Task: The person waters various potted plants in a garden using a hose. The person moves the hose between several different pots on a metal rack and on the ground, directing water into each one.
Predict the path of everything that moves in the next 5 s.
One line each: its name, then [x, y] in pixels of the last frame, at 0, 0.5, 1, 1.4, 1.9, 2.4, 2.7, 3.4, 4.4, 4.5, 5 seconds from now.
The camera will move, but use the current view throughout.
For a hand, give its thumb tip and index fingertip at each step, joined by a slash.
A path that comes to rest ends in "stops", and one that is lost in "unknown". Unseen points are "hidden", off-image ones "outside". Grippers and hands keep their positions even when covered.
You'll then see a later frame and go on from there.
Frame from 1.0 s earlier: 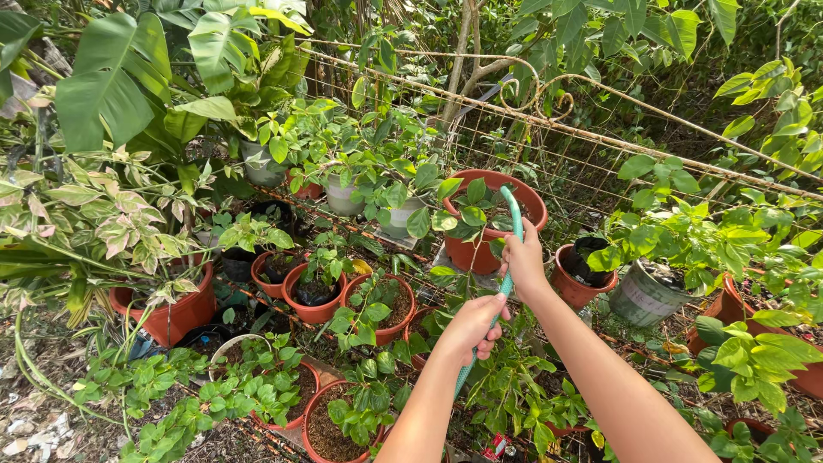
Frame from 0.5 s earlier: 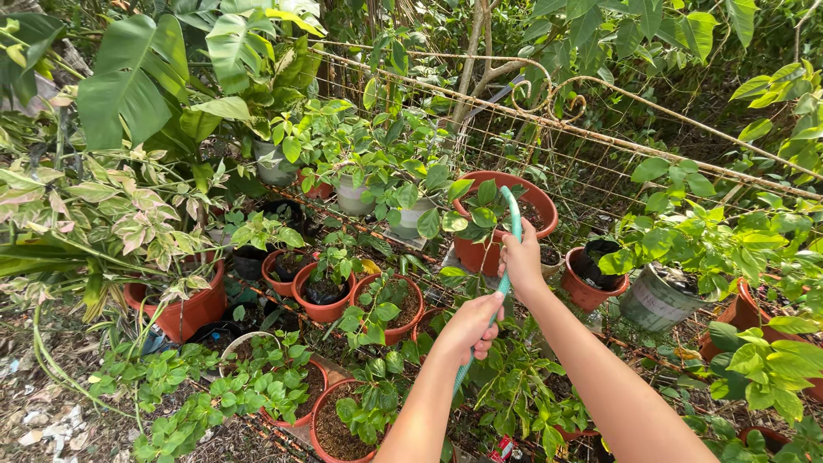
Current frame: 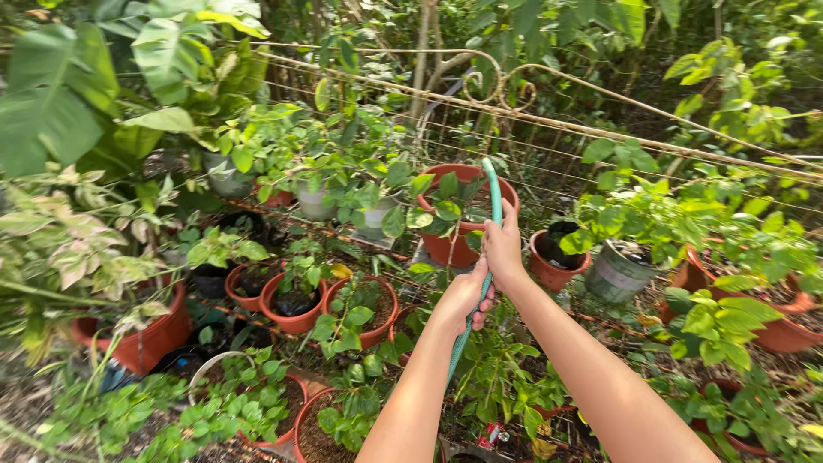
green garden hose: [486, 280] [510, 290] [501, 295] [488, 297] [493, 302] [495, 304] [492, 249] [440, 189] [412, 207] [409, 210] [423, 208]
left hand: [482, 255]/[487, 295] [503, 265]/[506, 306] [495, 272]/[499, 313] [483, 271]/[488, 311] [486, 278]/[492, 318] [491, 280]/[497, 319] [488, 257]/[492, 271] [423, 197]/[429, 212] [392, 219]/[399, 231] [391, 223]/[396, 234] [407, 218]/[410, 229]
right hand: [488, 222]/[500, 199] [512, 238]/[524, 215] [503, 246]/[515, 223] [490, 244]/[500, 219] [492, 252]/[503, 225] [495, 255]/[507, 229] [503, 208]/[495, 207] [488, 160]/[480, 165] [472, 184]/[467, 185] [478, 191]/[474, 190] [494, 228]/[490, 222]

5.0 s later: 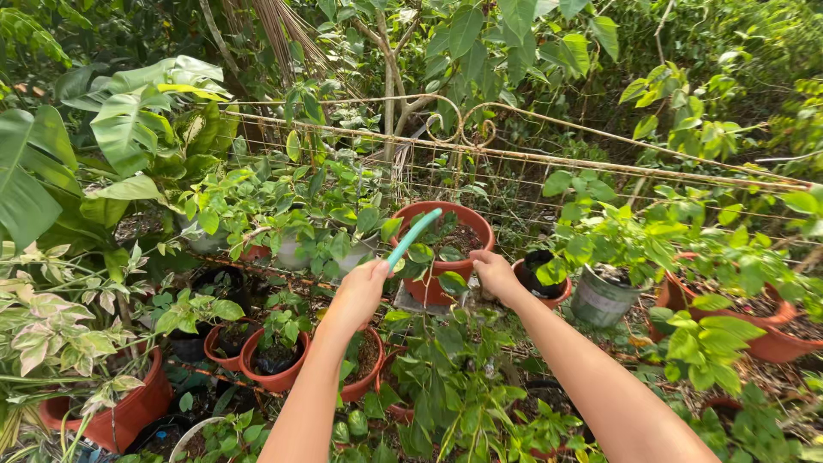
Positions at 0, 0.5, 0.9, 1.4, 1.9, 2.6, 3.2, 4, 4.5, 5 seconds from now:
green garden hose: [397, 253] [413, 248] [408, 251] [432, 263] [437, 257] [431, 258] [394, 261] [446, 266] [426, 292] [414, 287]
left hand: [381, 266]/[387, 276] [407, 250]/[410, 260] [404, 256]/[405, 272] [430, 270]/[428, 289] [435, 263]/[439, 274] [425, 265]/[430, 268] [387, 267]/[391, 264] [442, 268]/[446, 267] [443, 231]/[445, 232] [425, 229]/[427, 237]
right hand: [475, 261]/[471, 255] [481, 279]/[475, 265] [485, 282]/[481, 269] [444, 295]/[425, 302] [444, 293]/[416, 305] [431, 287]/[415, 303] [389, 290]/[376, 311] [439, 298]/[423, 321] [440, 259]/[428, 284] [425, 255]/[411, 283]

